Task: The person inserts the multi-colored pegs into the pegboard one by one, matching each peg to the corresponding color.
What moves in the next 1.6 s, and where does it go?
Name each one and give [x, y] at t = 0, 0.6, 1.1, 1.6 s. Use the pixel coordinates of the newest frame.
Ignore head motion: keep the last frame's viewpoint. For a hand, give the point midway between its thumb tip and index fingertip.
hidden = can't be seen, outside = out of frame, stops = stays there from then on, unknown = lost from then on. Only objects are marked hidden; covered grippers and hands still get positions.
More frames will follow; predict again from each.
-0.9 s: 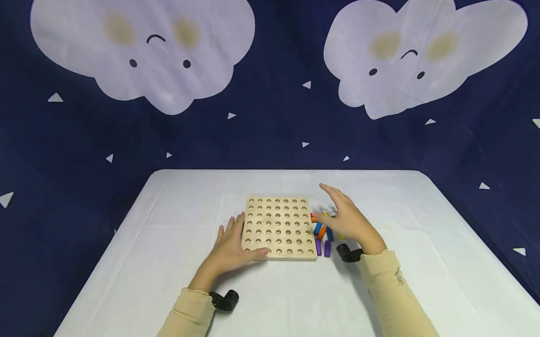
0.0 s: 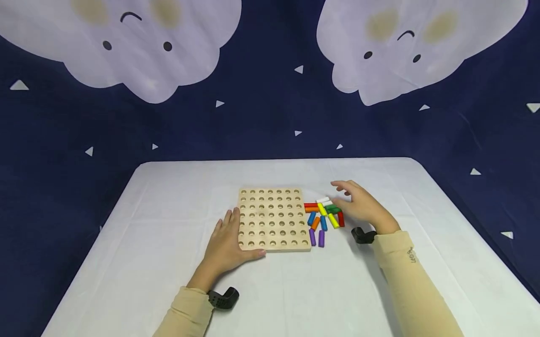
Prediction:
right hand: [333, 192] [340, 217] [340, 219] [338, 214]

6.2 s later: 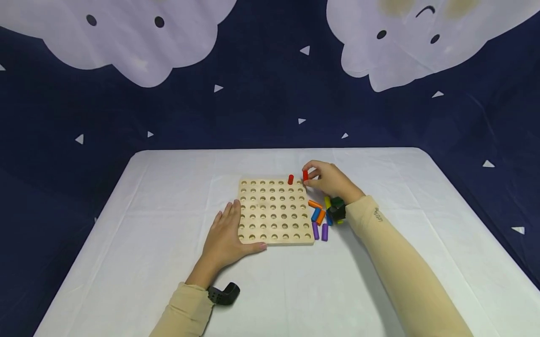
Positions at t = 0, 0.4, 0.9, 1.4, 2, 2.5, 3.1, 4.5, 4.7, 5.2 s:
orange peg: [315, 204] [315, 204] [315, 204] [315, 204] [313, 203] [317, 204] [317, 199] [307, 183] [300, 183] [294, 183]
right hand: [304, 178] [298, 177] [297, 179] [298, 182] [315, 198] [317, 205] [316, 197] [306, 187] [300, 187] [294, 187]

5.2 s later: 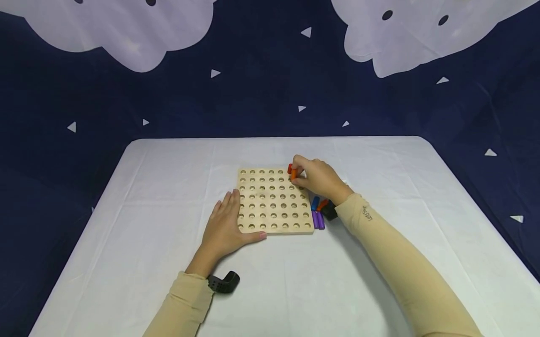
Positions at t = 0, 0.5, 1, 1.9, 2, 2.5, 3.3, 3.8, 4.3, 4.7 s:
orange peg: [322, 204] [322, 204] [322, 204] [322, 208] [321, 210] [322, 203] [323, 196] [322, 194] [321, 185] [308, 173]
right hand: [293, 178] [290, 178] [291, 179] [322, 198] [323, 203] [320, 209] [322, 198] [320, 197] [319, 186] [306, 175]

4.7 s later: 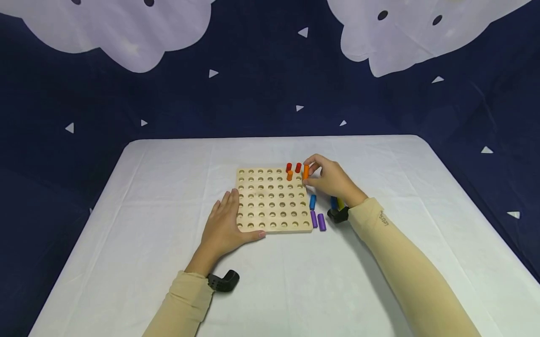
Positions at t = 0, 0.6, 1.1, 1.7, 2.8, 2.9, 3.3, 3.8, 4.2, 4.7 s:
yellow peg: hidden hidden hidden hidden [341, 200] [341, 200] [340, 202] [340, 201] [340, 191] [314, 180]
right hand: [304, 174] [299, 175] [298, 177] [300, 179] [340, 200] [340, 202] [340, 204] [339, 204] [338, 194] [313, 182]

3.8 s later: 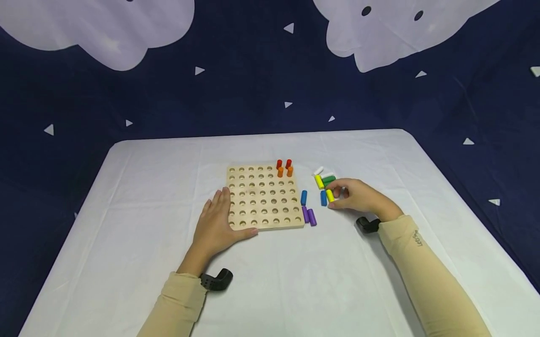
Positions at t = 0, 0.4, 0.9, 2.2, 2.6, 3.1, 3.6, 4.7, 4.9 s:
yellow peg: [330, 196] [329, 186] [304, 176] [281, 179] stops
right hand: [329, 199] [328, 189] [303, 178] [282, 181] [282, 184] [311, 162] [317, 180] stops

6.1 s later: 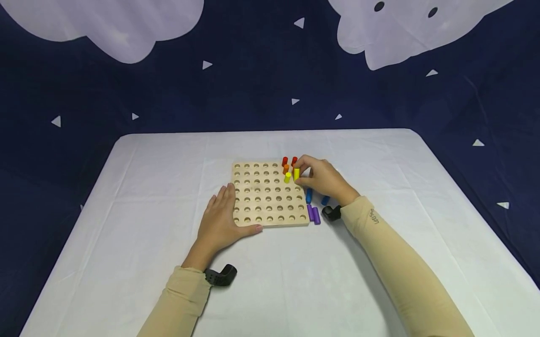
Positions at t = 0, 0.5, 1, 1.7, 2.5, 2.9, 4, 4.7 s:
green peg: hidden hidden hidden [336, 187] [340, 189] [341, 188] [307, 179] [290, 184]
right hand: [296, 176] [297, 178] [298, 180] [338, 179] [338, 191] [339, 190] [306, 181] [290, 187]

